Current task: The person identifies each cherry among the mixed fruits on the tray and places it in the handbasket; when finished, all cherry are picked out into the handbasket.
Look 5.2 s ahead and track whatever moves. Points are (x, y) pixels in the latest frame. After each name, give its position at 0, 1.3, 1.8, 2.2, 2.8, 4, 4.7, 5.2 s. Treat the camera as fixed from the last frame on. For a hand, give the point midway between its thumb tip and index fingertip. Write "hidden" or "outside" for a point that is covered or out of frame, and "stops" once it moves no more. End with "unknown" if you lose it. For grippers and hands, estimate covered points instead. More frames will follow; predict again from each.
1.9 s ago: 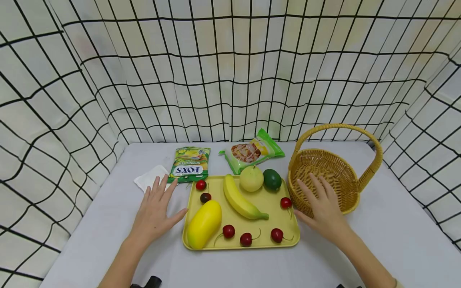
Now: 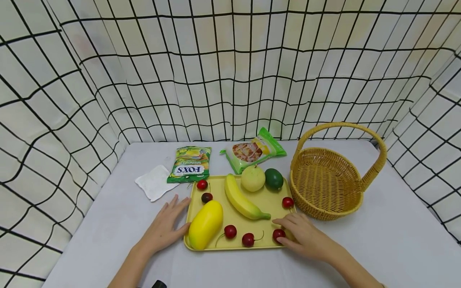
dark red cherry: (279, 235) (279, 234) (279, 232) (281, 227) (287, 215) (304, 198) (309, 194) (307, 191)
right hand: (266, 230) (267, 234) (267, 231) (268, 226) (274, 216) (292, 199) (297, 194) (296, 191)

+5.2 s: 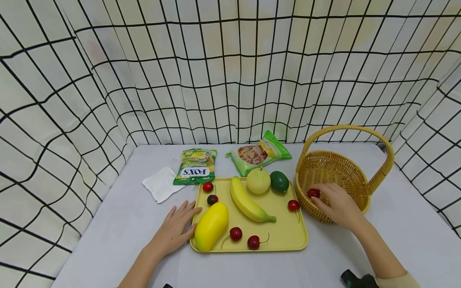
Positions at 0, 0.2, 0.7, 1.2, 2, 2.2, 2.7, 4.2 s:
dark red cherry: (313, 194) (310, 192) (307, 187) (306, 189) (306, 190) hidden hidden (305, 192)
right hand: (302, 194) (298, 191) (295, 187) (292, 189) (293, 187) (293, 186) (291, 183) (272, 209)

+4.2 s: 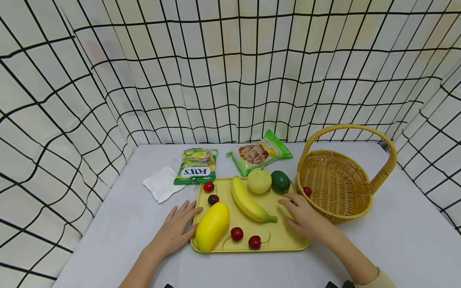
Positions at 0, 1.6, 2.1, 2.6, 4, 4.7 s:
bright red cherry: hidden (286, 213) (286, 212) (290, 205) (314, 188) (317, 191)
right hand: (273, 209) (272, 212) (272, 212) (276, 206) (303, 188) (304, 191)

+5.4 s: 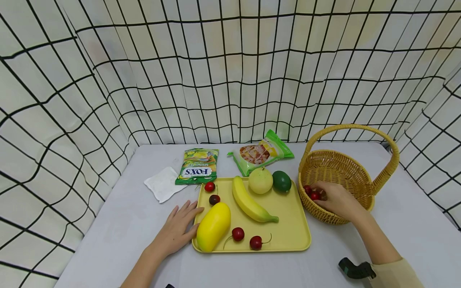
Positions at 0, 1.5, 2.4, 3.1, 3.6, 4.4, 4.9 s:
right hand: (302, 195) (299, 191) (290, 188) (268, 193) (248, 195) (225, 198) (214, 200)

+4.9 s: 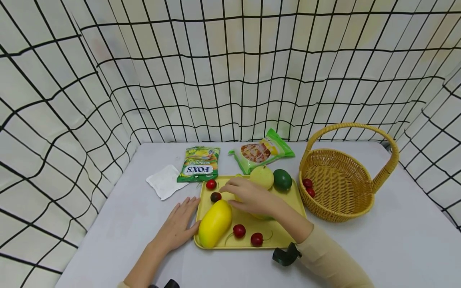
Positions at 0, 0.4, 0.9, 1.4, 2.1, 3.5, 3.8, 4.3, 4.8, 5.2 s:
blackish red cherry: (215, 197) (215, 197) (215, 197) (215, 198) hidden (231, 196) (236, 196) (252, 194) (267, 194) (276, 192)
right hand: (216, 197) (212, 196) (209, 196) (210, 199) (210, 200) (220, 198) (226, 198) (242, 196) (255, 196) (265, 195)

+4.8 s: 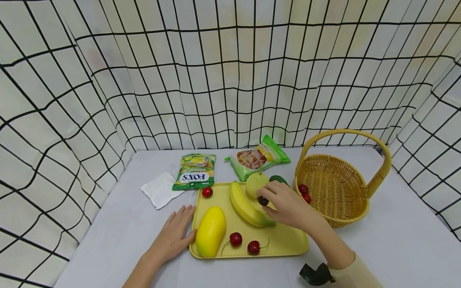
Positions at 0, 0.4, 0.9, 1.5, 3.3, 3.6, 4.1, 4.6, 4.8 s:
blackish red cherry: (263, 200) (273, 198) (287, 195) (304, 189) (313, 194) (314, 195) (313, 194) (313, 195) hidden
right hand: (251, 202) (262, 201) (276, 198) (293, 192) (302, 195) (302, 196) (301, 195) (294, 192) (286, 191)

